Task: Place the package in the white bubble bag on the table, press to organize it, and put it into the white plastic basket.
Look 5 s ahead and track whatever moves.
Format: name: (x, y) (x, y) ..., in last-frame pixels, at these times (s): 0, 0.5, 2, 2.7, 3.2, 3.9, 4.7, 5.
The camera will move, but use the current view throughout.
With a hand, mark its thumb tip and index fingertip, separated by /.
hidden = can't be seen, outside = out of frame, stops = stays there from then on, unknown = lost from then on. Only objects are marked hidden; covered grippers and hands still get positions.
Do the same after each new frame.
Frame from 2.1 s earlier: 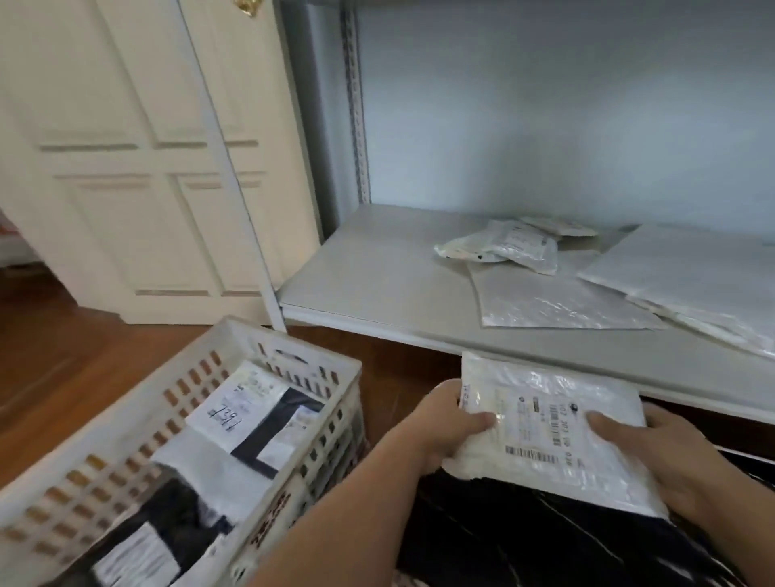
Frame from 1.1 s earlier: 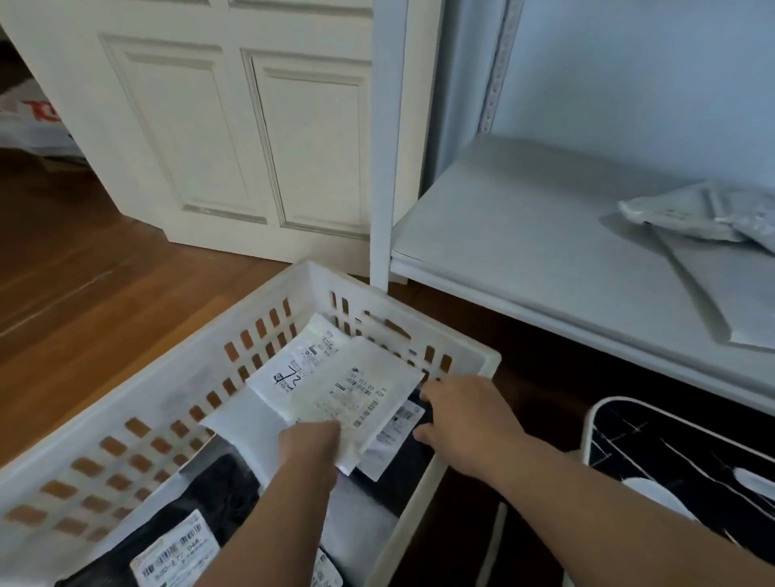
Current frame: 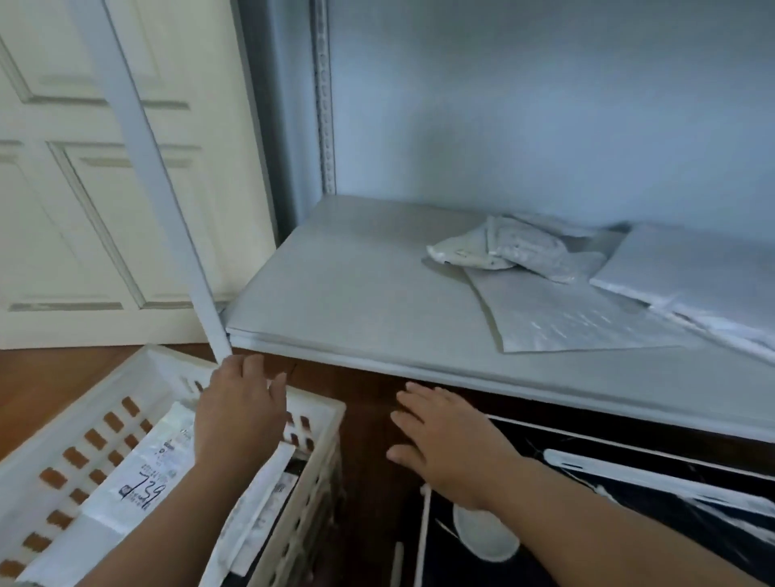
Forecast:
large white bubble bag with yellow-marked label: (563, 312) (563, 312) outside outside (649, 511) (718, 394) (639, 539) outside
left hand: (279, 373)/(256, 365) (531, 352)/(566, 306) (564, 555)/(564, 552) outside outside unknown
right hand: (382, 453)/(383, 403) (677, 408)/(685, 432) outside outside outside unknown

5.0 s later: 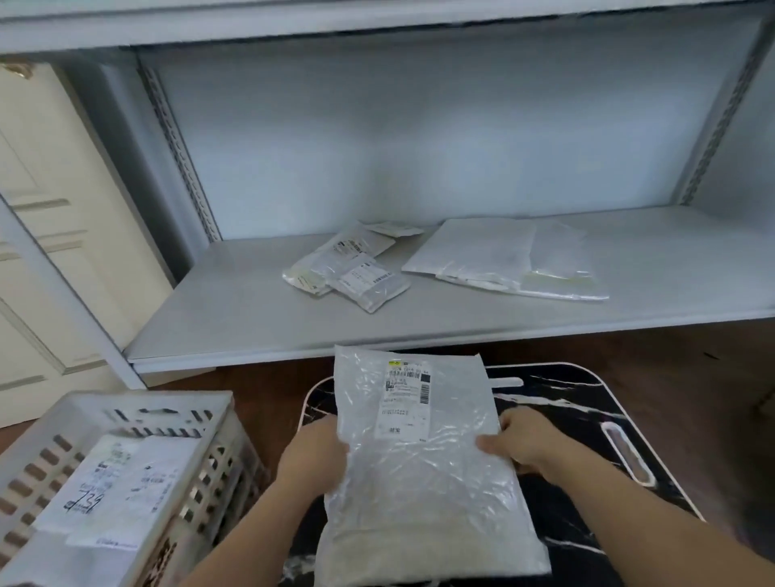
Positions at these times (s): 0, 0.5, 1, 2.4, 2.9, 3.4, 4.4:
large white bubble bag with yellow-marked label: (421, 470) (423, 452) (417, 435) (421, 450) (422, 481) (419, 474) (160, 368)
left hand: (342, 436)/(343, 441) (394, 432)/(380, 402) (419, 441)/(414, 422) (413, 431)/(410, 401) (422, 524)/(404, 486) (424, 515)/(410, 462) (130, 362)/(148, 359)
right hand: (478, 445)/(486, 447) (444, 414)/(452, 394) (425, 436)/(429, 407) (424, 433)/(428, 421) (416, 542)/(438, 489) (421, 540)/(424, 461) (273, 321)/(290, 323)

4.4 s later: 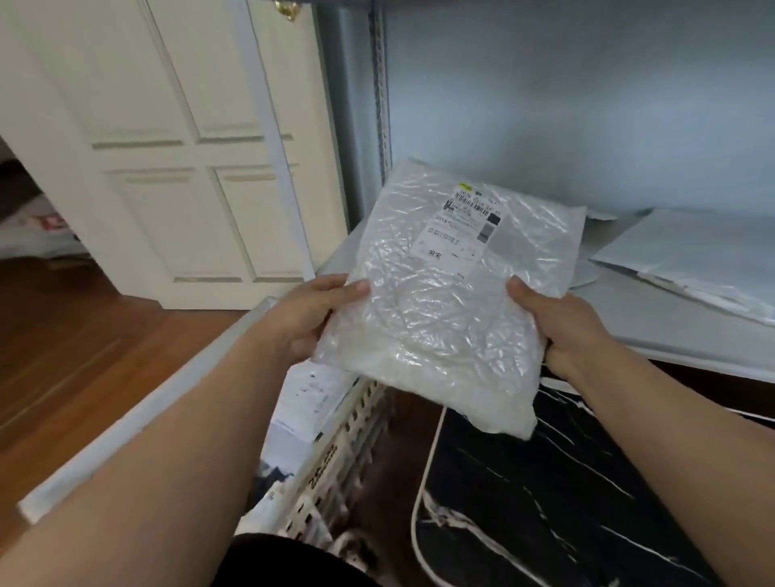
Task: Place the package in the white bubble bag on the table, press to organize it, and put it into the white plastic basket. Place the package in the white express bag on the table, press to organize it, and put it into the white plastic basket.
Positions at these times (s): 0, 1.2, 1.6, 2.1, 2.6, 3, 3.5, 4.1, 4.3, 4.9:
large white bubble bag with yellow-marked label: (448, 297) (252, 486) (250, 502) (252, 432) stops
small square white express bag: (546, 263) (546, 263) (546, 263) (546, 263) (546, 263) (550, 258) (595, 336) (599, 474) (591, 478) (593, 480)
left hand: (372, 284)/(375, 285) (305, 438)/(276, 409) (313, 457)/(280, 432) (361, 332)/(343, 307) (568, 285)/(555, 283) (576, 293)/(560, 292) (650, 384)/(657, 370) (593, 453)/(563, 412) (596, 473)/(571, 437) (589, 484)/(571, 442)
right hand: (500, 279)/(504, 286) (300, 417)/(315, 394) (300, 419)/(316, 398) (414, 356)/(425, 350) (611, 344)/(623, 333) (622, 342)/(627, 318) (666, 330)/(649, 350) (648, 458)/(640, 428) (610, 471)/(624, 447) (608, 474)/(618, 448)

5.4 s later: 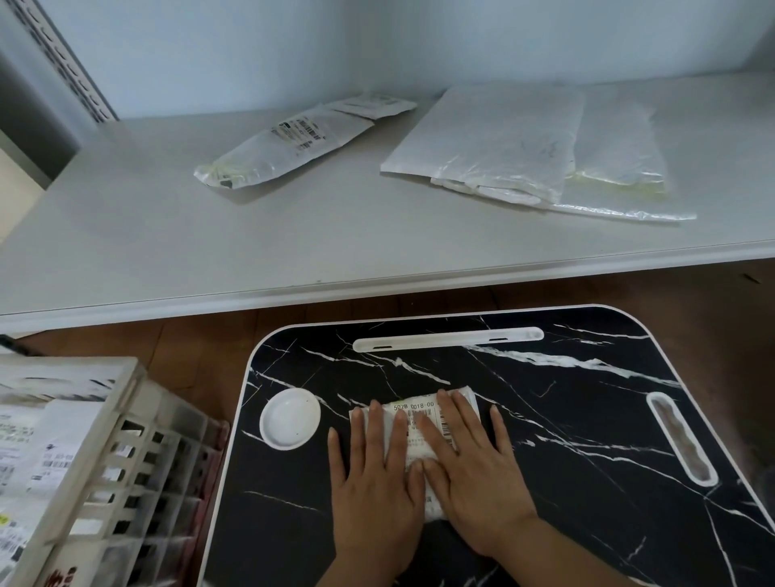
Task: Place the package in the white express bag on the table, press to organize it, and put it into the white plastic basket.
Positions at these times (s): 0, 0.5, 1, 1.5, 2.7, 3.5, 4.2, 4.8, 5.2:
small square white express bag: (418, 451) (425, 459) (428, 458) (428, 470) outside (87, 451) (67, 471) hidden hidden
left hand: (415, 466)/(395, 420) (400, 438)/(391, 402) (418, 450)/(410, 419) (372, 453)/(367, 449) outside (112, 484)/(91, 441) (47, 424)/(44, 405) (240, 239)/(243, 222) (255, 214)/(240, 185)
right hand: (427, 451)/(425, 418) (441, 418)/(435, 368) (437, 417)/(439, 387) (444, 443)/(445, 452) outside/(56, 367) outside/(44, 409) (71, 458)/(97, 405) (330, 278)/(351, 266) (341, 278)/(363, 258)

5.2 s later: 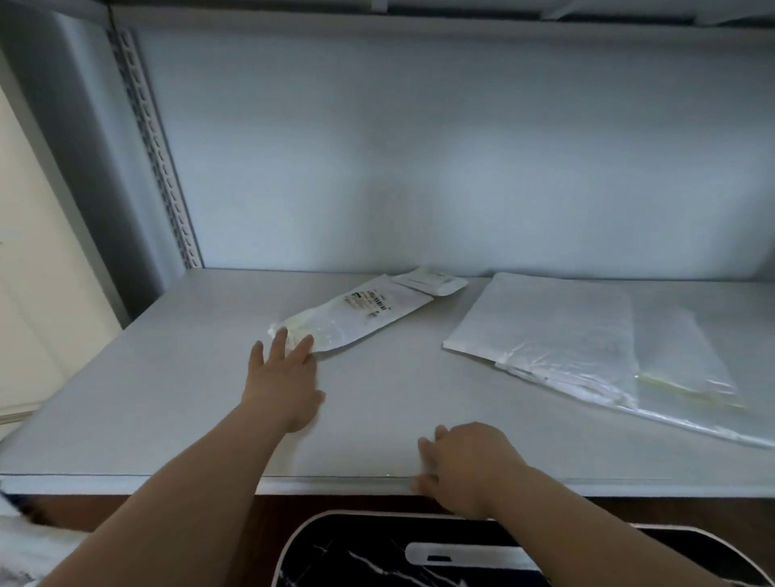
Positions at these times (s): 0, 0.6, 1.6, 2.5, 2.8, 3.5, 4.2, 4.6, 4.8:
long narrow white express bag: (351, 313) (419, 437) outside outside outside outside outside outside outside
left hand: (325, 384)/(313, 351) outside outside outside outside/(398, 586) outside outside outside outside
right hand: (412, 473)/(430, 444) (426, 468)/(430, 489) outside outside/(421, 583) outside/(418, 584) outside outside outside outside

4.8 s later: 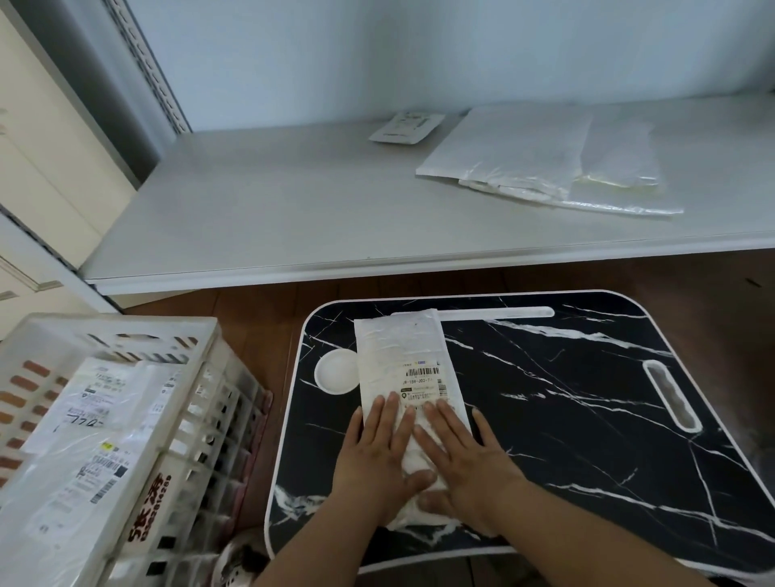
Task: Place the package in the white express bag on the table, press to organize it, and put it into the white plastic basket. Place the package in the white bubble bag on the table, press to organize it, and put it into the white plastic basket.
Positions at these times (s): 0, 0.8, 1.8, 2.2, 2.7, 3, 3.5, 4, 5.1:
long narrow white express bag: (412, 420) (381, 380) (108, 468) (134, 508) (145, 511) (144, 508) hidden hidden hidden
large plain white bubble bag: (510, 149) (510, 149) (510, 149) (510, 149) (510, 149) (510, 149) (510, 149) (510, 149) (398, 169)
left hand: (437, 472)/(411, 400) (358, 416)/(353, 397) (36, 480)/(47, 473) (59, 560)/(56, 546) (132, 530)/(146, 463) (124, 525)/(142, 468) (223, 313)/(223, 293) (448, 256)/(440, 224) (386, 195)/(379, 137)
right hand: (411, 498)/(412, 418) (408, 447)/(423, 432) (110, 405)/(151, 385) (126, 442)/(155, 404) (121, 452)/(139, 433) (118, 442)/(131, 423) (283, 318)/(293, 288) (506, 239)/(512, 220) (443, 165)/(431, 152)

